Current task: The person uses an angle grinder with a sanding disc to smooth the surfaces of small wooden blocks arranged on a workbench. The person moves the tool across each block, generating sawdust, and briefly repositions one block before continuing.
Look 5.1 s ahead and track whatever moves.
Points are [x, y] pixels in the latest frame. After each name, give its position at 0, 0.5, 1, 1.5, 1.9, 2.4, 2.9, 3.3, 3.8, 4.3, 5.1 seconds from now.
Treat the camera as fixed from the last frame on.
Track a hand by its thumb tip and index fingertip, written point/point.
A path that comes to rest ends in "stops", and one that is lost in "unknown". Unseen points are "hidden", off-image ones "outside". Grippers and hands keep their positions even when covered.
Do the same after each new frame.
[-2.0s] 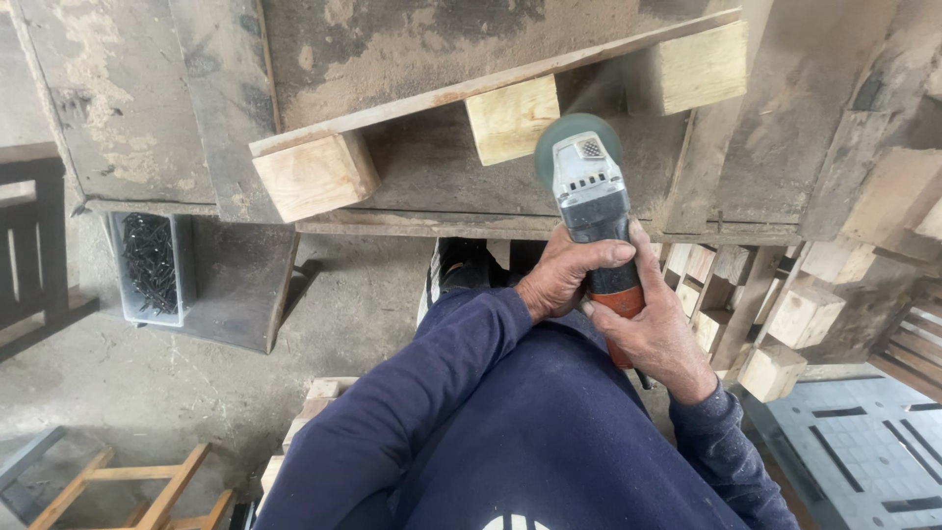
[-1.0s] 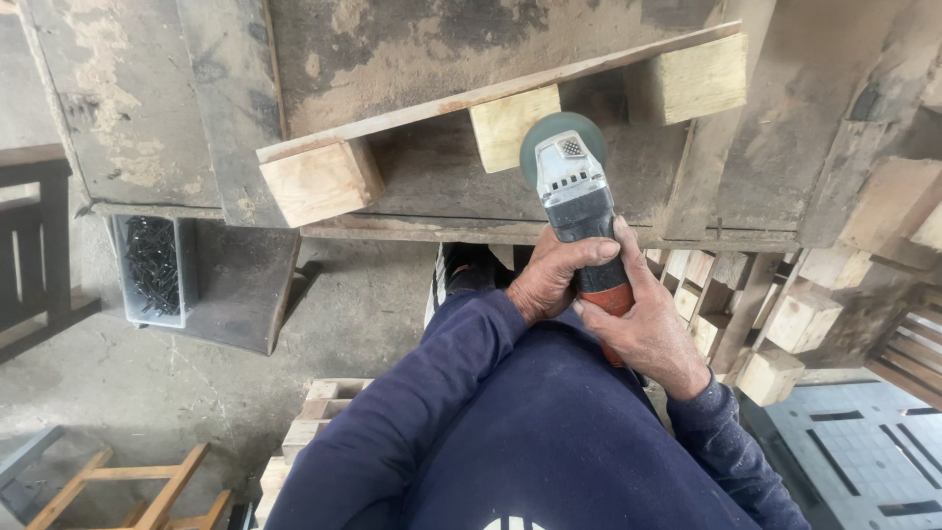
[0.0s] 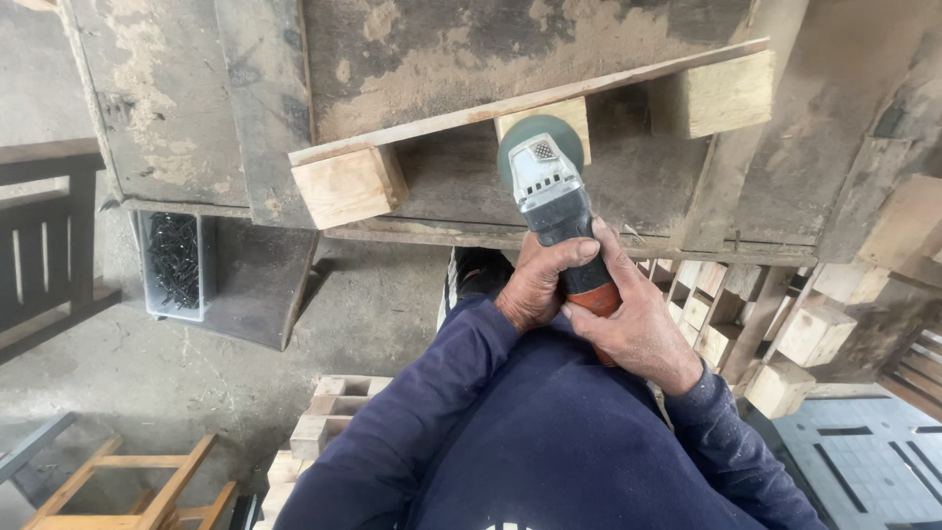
angle grinder with green sanding disc: [559, 218] [591, 218] [653, 211] [567, 206] [607, 195] [608, 181] [641, 200] [534, 222] [636, 215] [687, 172] [800, 138]
left hand: [593, 246]/[598, 224] [621, 246]/[627, 224] [677, 247]/[681, 223] [599, 233]/[603, 209] [635, 224]/[641, 203] [637, 208]/[643, 192] [663, 230]/[666, 207] [561, 245]/[575, 225] [664, 244]/[667, 225] [723, 200]/[717, 185] [853, 160]/[830, 147]
right hand: [567, 311]/[602, 217] [590, 308]/[634, 218] [629, 303]/[694, 219] [578, 298]/[614, 203] [598, 288]/[653, 195] [606, 277]/[652, 184] [618, 294]/[679, 204] [546, 316]/[575, 218] [618, 306]/[678, 220] [684, 270]/[733, 176] [818, 235]/[852, 145]

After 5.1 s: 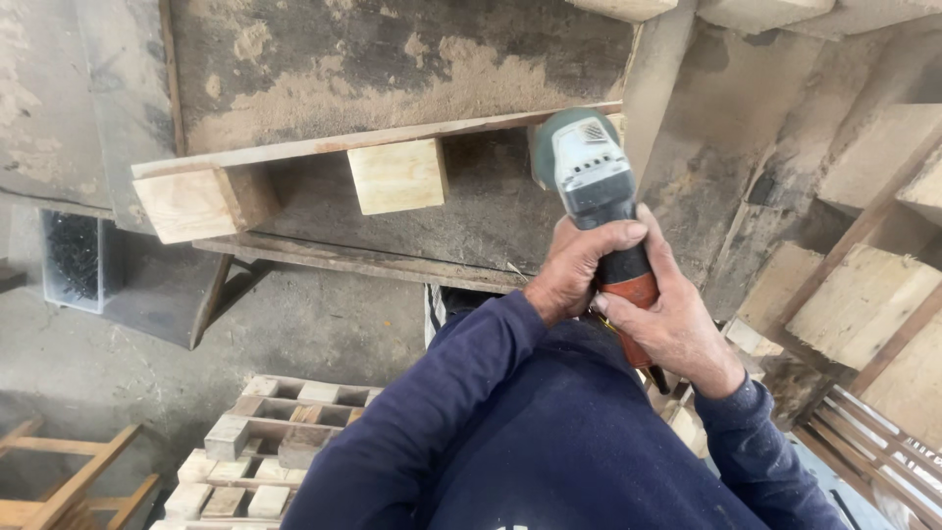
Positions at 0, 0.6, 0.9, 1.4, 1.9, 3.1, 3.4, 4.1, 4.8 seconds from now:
angle grinder with green sanding disc: [602, 203] [596, 251] [598, 243] [624, 244] [628, 251] [601, 235] [618, 236] [690, 234] [626, 223]
left hand: [637, 233]/[636, 213] [631, 262]/[628, 238] [633, 263]/[631, 241] [651, 274]/[644, 244] [653, 286]/[652, 260] [633, 261]/[638, 241] [650, 264]/[655, 244] [716, 270]/[718, 251] [658, 248]/[662, 230]
right hand: [608, 304]/[654, 213] [608, 334]/[635, 235] [610, 333]/[642, 236] [619, 335]/[668, 244] [615, 338]/[669, 256] [609, 327]/[636, 238] [620, 324]/[655, 239] [667, 324]/[726, 252] [621, 312]/[663, 224]

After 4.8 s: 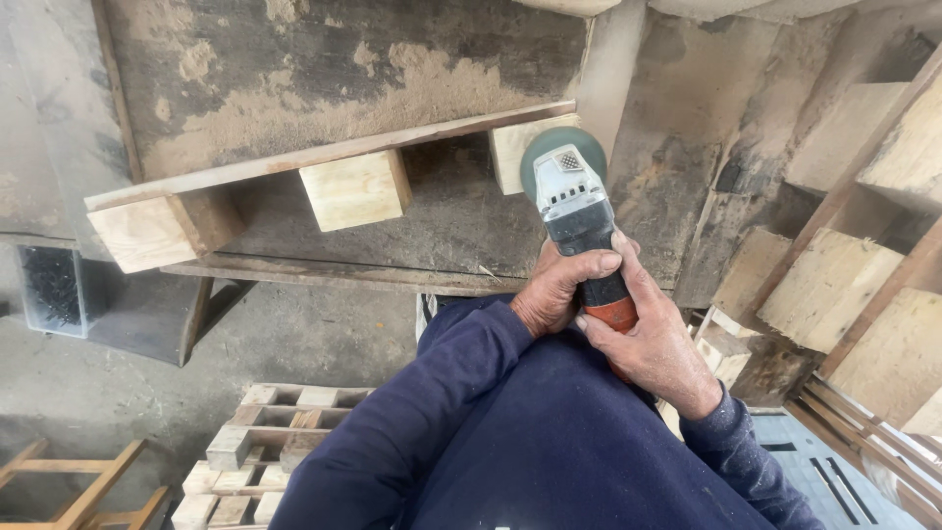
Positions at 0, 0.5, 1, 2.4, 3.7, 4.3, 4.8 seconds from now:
angle grinder with green sanding disc: [581, 231] [590, 234] [604, 229] [553, 204] [603, 203] [614, 205] [671, 215]
left hand: [612, 257]/[619, 235] [620, 261]/[625, 238] [633, 257]/[637, 236] [586, 223]/[594, 203] [634, 229]/[637, 208] [644, 232]/[649, 215] [694, 249]/[696, 226]
right hand: [582, 322]/[619, 229] [589, 323]/[631, 235] [602, 318]/[646, 232] [568, 295]/[588, 199] [604, 293]/[646, 201] [613, 293]/[658, 205] [643, 304]/[711, 223]

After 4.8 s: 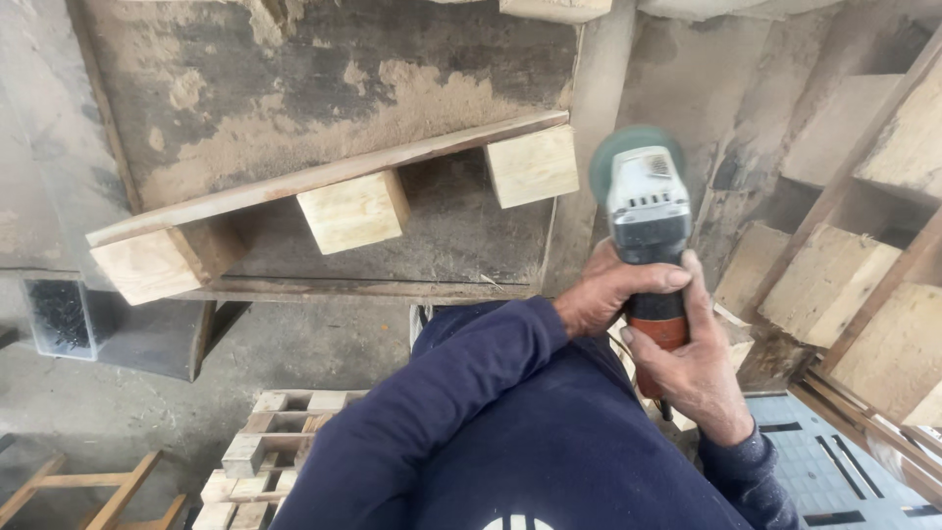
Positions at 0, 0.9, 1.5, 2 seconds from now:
angle grinder with green sanding disc: [651, 240] [565, 231] [590, 256] [592, 227]
left hand: [674, 276]/[677, 249] [595, 266]/[598, 249] [628, 281]/[624, 254] [625, 267]/[623, 248]
right hand: [627, 331]/[691, 247] [570, 334]/[611, 241] [590, 344]/[636, 251] [595, 333]/[639, 245]

